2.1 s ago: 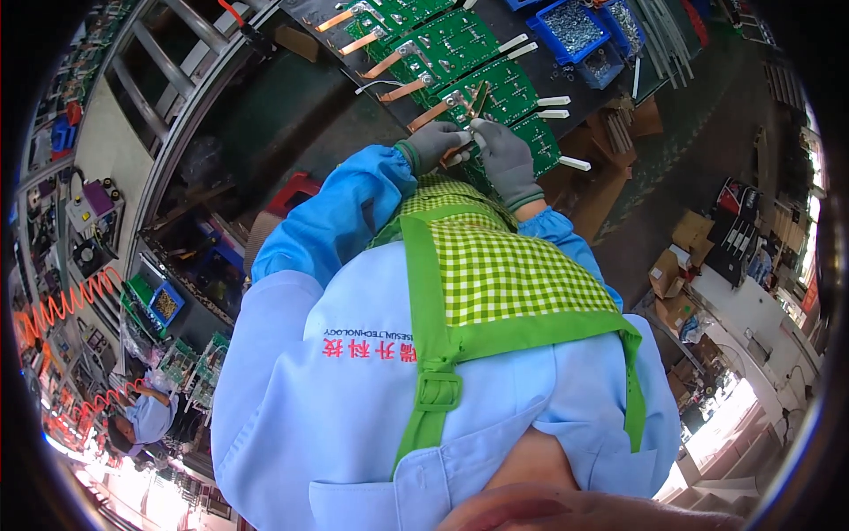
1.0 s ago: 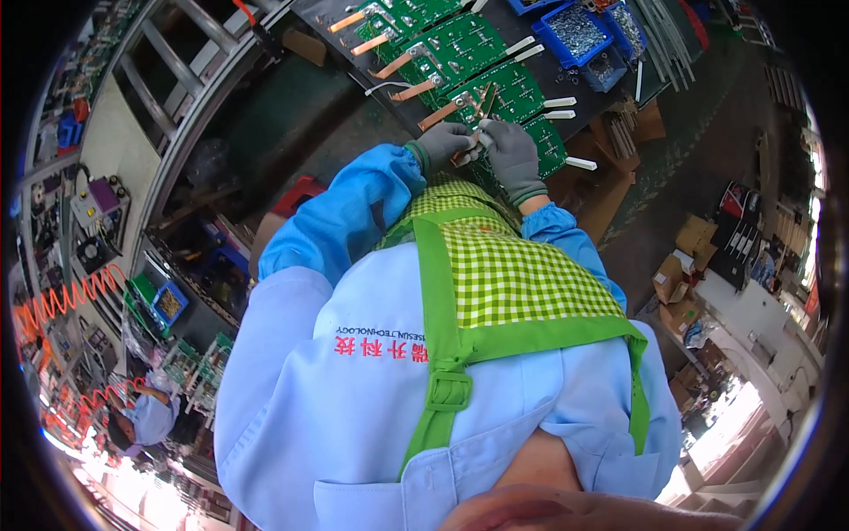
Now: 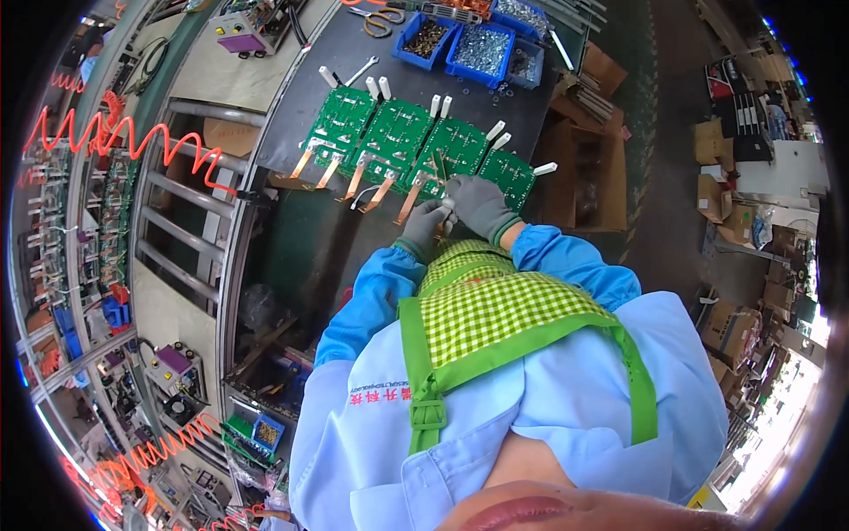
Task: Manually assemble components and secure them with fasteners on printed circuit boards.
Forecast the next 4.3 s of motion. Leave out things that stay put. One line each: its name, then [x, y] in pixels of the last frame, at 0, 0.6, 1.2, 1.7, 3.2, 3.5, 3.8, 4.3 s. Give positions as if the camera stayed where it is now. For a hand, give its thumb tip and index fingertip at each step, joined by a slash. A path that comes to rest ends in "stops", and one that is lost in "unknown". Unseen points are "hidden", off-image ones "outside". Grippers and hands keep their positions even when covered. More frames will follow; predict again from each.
grey bin of washers: [525, 64] [525, 64] [525, 64] [525, 64] [525, 64] [525, 64] [521, 62] [534, 84]
left hand: [447, 208]/[450, 208] [445, 208]/[452, 206] [443, 211]/[449, 207] [447, 206]/[454, 206] [412, 220]/[413, 215] [508, 77]/[503, 70] [518, 93]/[518, 86] [535, 114]/[535, 113]
right hand: [452, 200]/[451, 189] [456, 202]/[448, 196] [445, 206]/[456, 194] [455, 201]/[456, 194] [571, 95]/[577, 95] [548, 68]/[547, 64] [550, 64]/[549, 58] [540, 50]/[537, 50]

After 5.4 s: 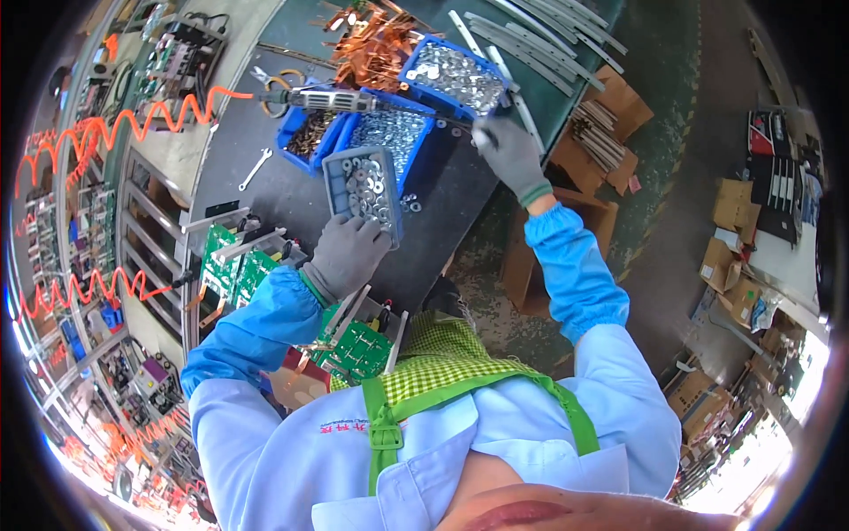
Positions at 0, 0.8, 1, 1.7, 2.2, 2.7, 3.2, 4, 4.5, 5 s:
grey bin of washers: [363, 192] [328, 83] [326, 64] [453, 39] [444, 82] [442, 94] stops
small blue bin of silver washers: [455, 78] [438, 76] [440, 75] [502, 128] [482, 195] [449, 182] [461, 171] [470, 177] [454, 166] [432, 194]
left hand: [381, 249]/[382, 244] [349, 146]/[349, 138] [345, 126]/[349, 117] [466, 83]/[469, 79] [488, 111]/[482, 103] [394, 189]/[389, 184] [428, 239]/[438, 204] [444, 220]/[441, 219] [430, 211]/[426, 207] [286, 186]/[283, 169]
right hand: [478, 136]/[480, 125] [449, 101]/[441, 43] [456, 99]/[446, 40] [524, 172]/[514, 90] [482, 228]/[490, 160] [446, 215]/[477, 159] [444, 192]/[490, 148] [484, 171]/[514, 160] [482, 174]/[483, 172] [487, 164]/[497, 151]

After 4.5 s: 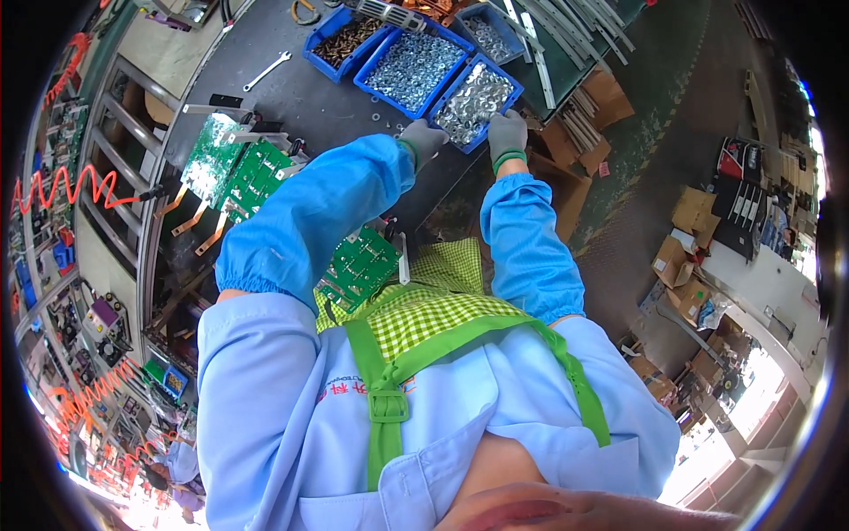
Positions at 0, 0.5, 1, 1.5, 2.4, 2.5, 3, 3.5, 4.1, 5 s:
small blue bin of silver washers: [474, 104] [458, 118] stops
bent copper strip: hidden hidden [293, 236] [293, 236] [293, 236] [293, 236] [293, 236] [293, 236] [333, 230] [345, 269]
left hand: [446, 138]/[439, 135] [323, 75]/[317, 62] [212, 230]/[213, 209] [261, 263]/[260, 241] [265, 279]/[262, 254] [266, 278]/[263, 252] [244, 260]/[270, 235] [287, 304]/[298, 284] [322, 279]/[330, 273] [333, 259]/[339, 253]
right hand: [496, 117]/[495, 117] [513, 105]/[522, 97] [368, 69]/[369, 53] [356, 45]/[357, 30] [358, 24]/[358, 20] [359, 22]/[362, 18] [264, 72]/[259, 52] [309, 263]/[309, 242] [330, 221]/[329, 213] [338, 285]/[341, 267]

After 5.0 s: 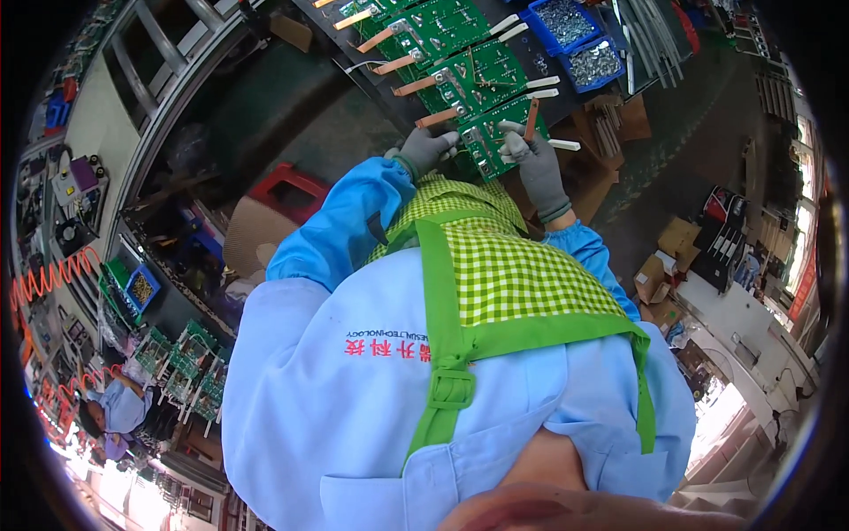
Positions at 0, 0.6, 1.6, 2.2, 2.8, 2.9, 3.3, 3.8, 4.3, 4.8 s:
bent copper strip: [532, 119] [484, 143] [444, 154] [427, 166] [435, 163] [439, 159] [444, 161] [447, 158] stops
left hand: [456, 137]/[457, 137] [457, 139]/[466, 137] [452, 145]/[449, 151] [440, 155]/[436, 164] [445, 152]/[445, 161] [448, 152]/[446, 162] [448, 158]/[447, 166] [450, 153]/[451, 161] [458, 144]/[461, 150] [462, 143]/[463, 149]
right hand: [514, 134]/[501, 128] [485, 164]/[486, 150] [620, 98]/[625, 92] [568, 85]/[572, 77] [584, 43]/[588, 40] [578, 34]/[579, 28] [561, 34]/[555, 28] [594, 45]/[594, 38] [468, 138]/[471, 131] [477, 139]/[476, 133]

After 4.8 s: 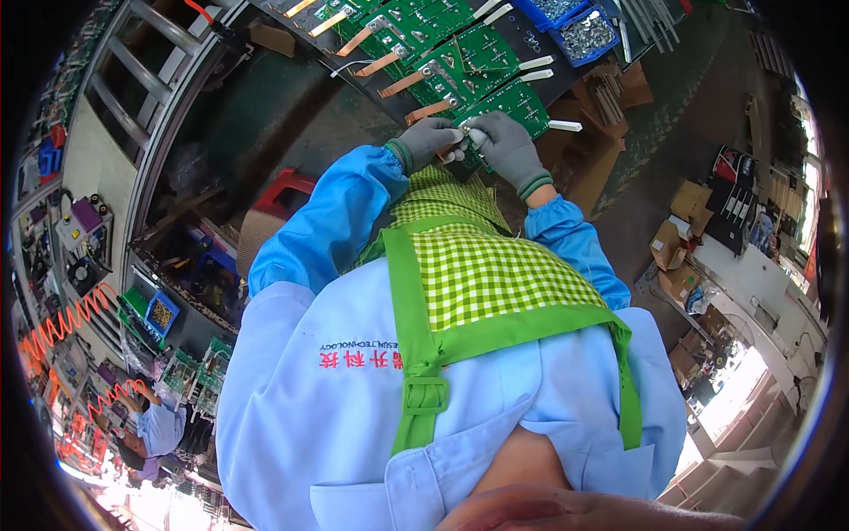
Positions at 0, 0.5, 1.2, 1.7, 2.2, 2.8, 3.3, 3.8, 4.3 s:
bent copper strip: [460, 56] [460, 56] [460, 56] [460, 56] [460, 56] [460, 56] [463, 58] [479, 45] [496, 183]
left hand: [462, 133]/[463, 139] [464, 134]/[465, 141] [462, 136]/[464, 140] [463, 138]/[469, 138] [461, 140]/[465, 141] [412, 174]/[424, 169] [472, 179]/[477, 174] [466, 160]/[472, 161] [470, 153]/[478, 163]
right hand: [477, 129]/[475, 123] [474, 132]/[472, 122] [469, 131]/[477, 127] [469, 131]/[478, 123] [466, 127]/[476, 123] [472, 71]/[478, 63] [475, 81]/[486, 67] [484, 69]/[490, 66] [488, 209]/[492, 197]

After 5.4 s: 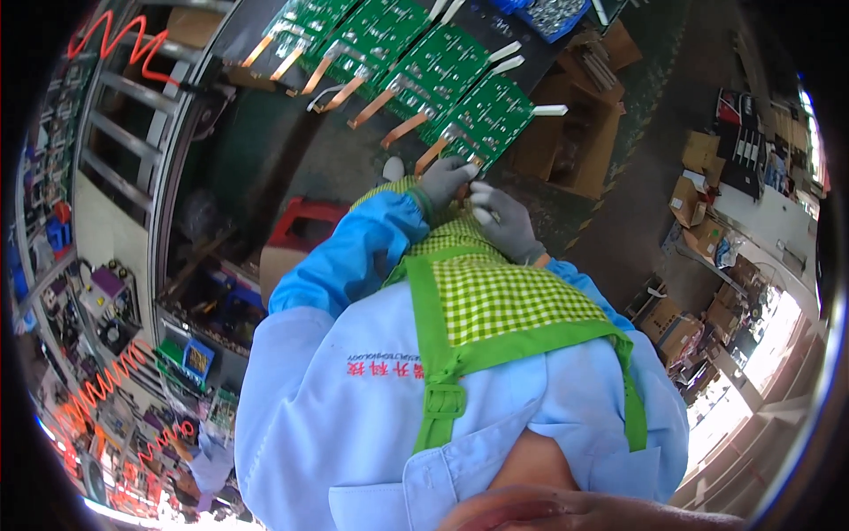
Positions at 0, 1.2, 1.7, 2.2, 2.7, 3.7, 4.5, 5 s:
left hand: [476, 166]/[479, 173] [466, 180]/[466, 186] [470, 181]/[470, 184] [472, 179]/[472, 182] [470, 168]/[472, 169] [477, 159]/[480, 167] [476, 169]/[479, 166] [473, 169]/[478, 166]
right hand: [486, 209]/[485, 198] [521, 25]/[516, 22] outside outside [491, 157]/[488, 139] [489, 169]/[486, 156] [487, 163]/[485, 153] [482, 160]/[484, 154]

